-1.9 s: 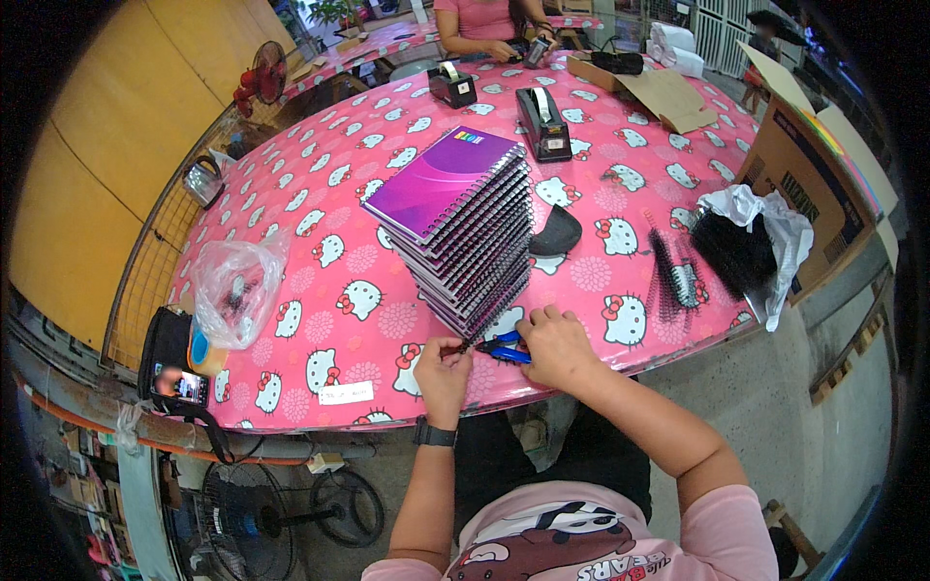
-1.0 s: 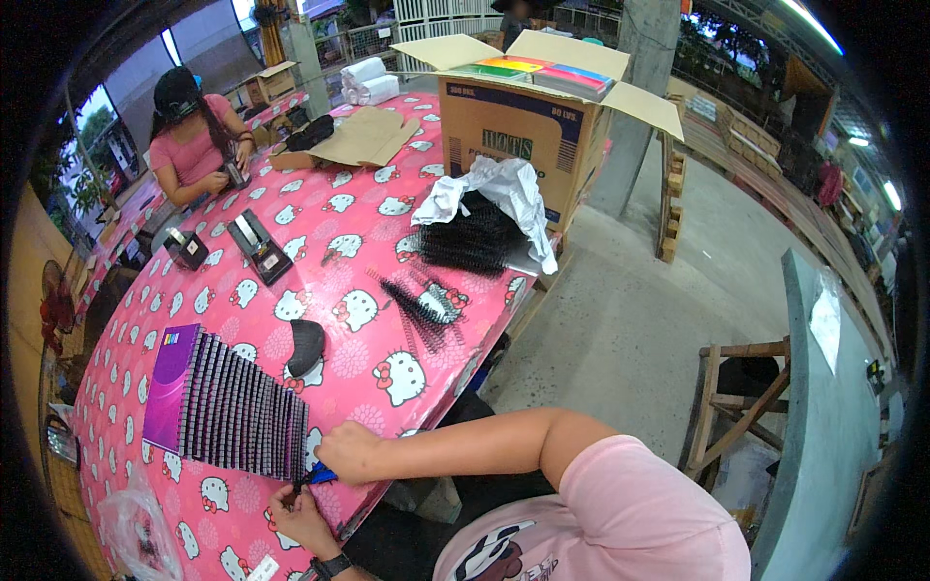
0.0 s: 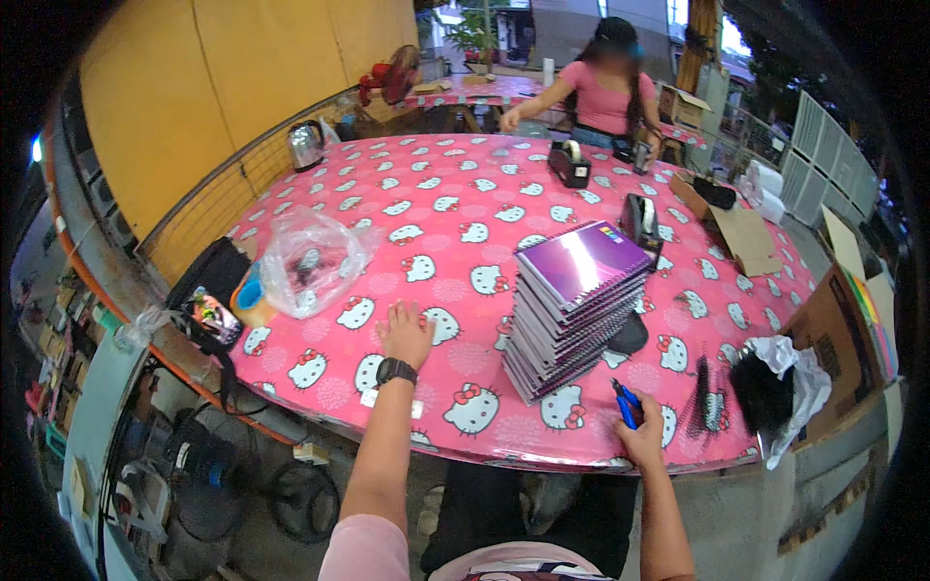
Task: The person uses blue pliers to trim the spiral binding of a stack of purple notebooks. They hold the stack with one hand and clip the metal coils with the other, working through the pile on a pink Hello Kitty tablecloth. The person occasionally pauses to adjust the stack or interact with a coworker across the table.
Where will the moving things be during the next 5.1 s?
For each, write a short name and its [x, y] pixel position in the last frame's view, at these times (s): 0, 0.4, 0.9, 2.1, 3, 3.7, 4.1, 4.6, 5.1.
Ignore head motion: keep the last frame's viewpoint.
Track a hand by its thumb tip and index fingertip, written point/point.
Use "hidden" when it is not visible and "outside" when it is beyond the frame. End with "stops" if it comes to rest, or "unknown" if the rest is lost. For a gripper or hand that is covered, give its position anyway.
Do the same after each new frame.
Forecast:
blue-handled pliers: [626, 402] [635, 394] [643, 386] [654, 388] [644, 387] [642, 392] [620, 382] stops
left hand: [428, 325]/[405, 304] [429, 322]/[414, 303] [473, 306]/[489, 305] [371, 366]/[378, 371] stops
right hand: [613, 422]/[628, 394] [611, 404]/[626, 386] [627, 394]/[627, 383] [640, 397]/[638, 383] [628, 397]/[630, 386] [625, 398]/[634, 385] [614, 397]/[637, 372] stops

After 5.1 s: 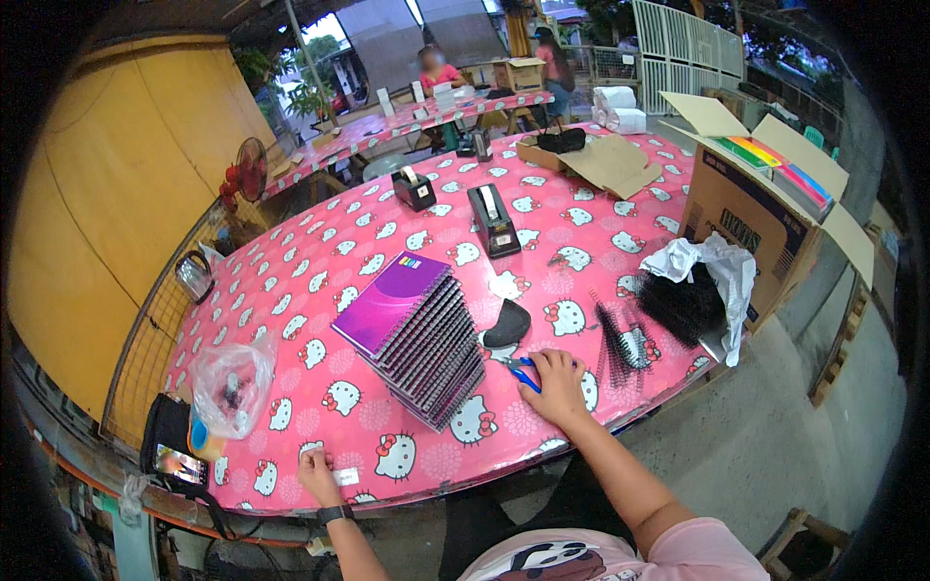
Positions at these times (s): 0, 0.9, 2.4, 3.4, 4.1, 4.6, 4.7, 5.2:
blue-handled pliers: [519, 370] [510, 388] [508, 399] [523, 376] [523, 376] hidden hidden hidden
cardboard box flap: [850, 243] [850, 243] [850, 243] [850, 243] [850, 243] [847, 232] [842, 204] [850, 179]
left hand: [317, 450]/[323, 455] [317, 451]/[322, 455] [316, 456]/[298, 464] [248, 444]/[240, 443] [811, 383]/[815, 366] [853, 285]/[845, 261] [853, 253]/[838, 221] [855, 216]/[845, 186]
right hand: [523, 388]/[534, 356] [518, 406]/[518, 374] [511, 419]/[509, 388] [559, 399]/[551, 382] [734, 406]/[733, 395] [809, 400]/[806, 395] [812, 375]/[808, 370] [831, 439]/[823, 447]

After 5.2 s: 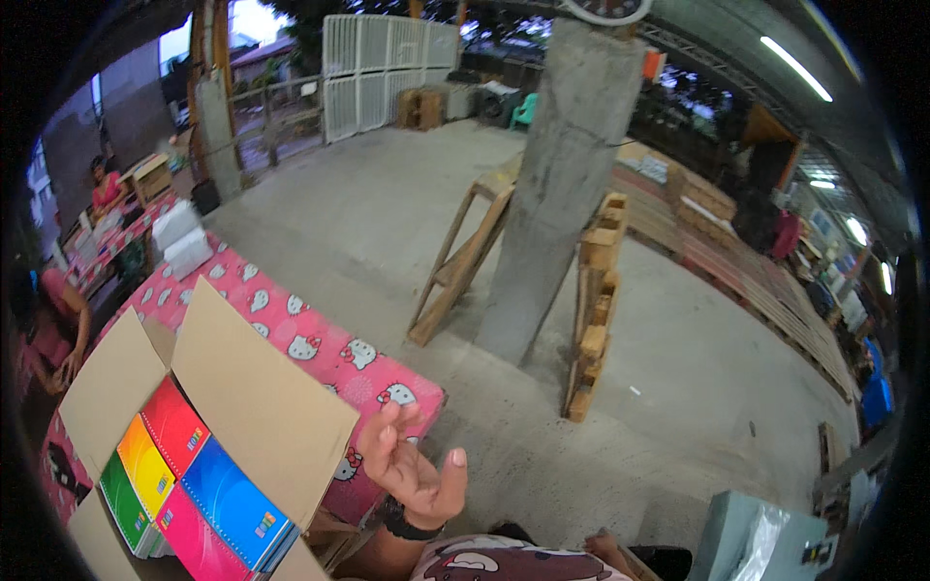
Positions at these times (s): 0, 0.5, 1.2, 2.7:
left hand: [460, 453]/[390, 425] [430, 288]/[390, 269] [310, 318]/[280, 323] [136, 203]/[132, 204]
right hand: [590, 527]/[582, 534] [570, 403]/[574, 409] [423, 306]/[420, 308] [273, 220]/[277, 220]

